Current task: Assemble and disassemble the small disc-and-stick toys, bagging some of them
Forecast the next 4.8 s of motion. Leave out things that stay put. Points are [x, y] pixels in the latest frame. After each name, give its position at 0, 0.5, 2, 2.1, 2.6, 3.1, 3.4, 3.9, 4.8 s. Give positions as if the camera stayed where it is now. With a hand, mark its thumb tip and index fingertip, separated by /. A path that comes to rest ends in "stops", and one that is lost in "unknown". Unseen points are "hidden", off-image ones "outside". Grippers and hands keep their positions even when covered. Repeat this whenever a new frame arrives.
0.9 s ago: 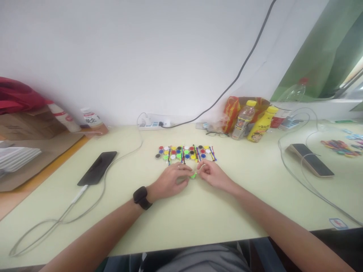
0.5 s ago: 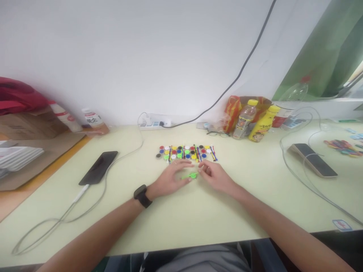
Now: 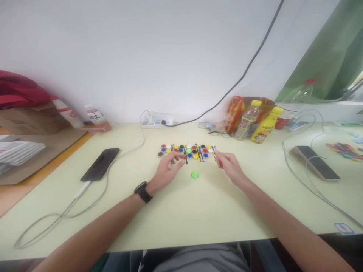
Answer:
thin blue stick: [216, 153] [216, 153] [216, 146] [215, 146] [215, 151] [215, 152] [217, 154] [212, 159] [200, 165]
small blue disc: [206, 155] [206, 155] [206, 155] [206, 155] [206, 155] [206, 155] [209, 157] [204, 163] [191, 170]
left hand: [184, 161]/[185, 159] [174, 155]/[181, 160] [181, 158]/[181, 161] [181, 159]/[182, 161] [181, 159]/[182, 161] [181, 160]/[182, 162] [181, 160]/[182, 162] [188, 170]/[190, 170] [190, 171]/[194, 168]
right hand: [216, 151]/[221, 168] [218, 156]/[220, 158] [220, 153]/[221, 156] [221, 152]/[219, 151] [224, 153]/[220, 153] [223, 153]/[220, 154] [225, 154]/[222, 155] [222, 158]/[218, 159] [209, 165]/[204, 166]

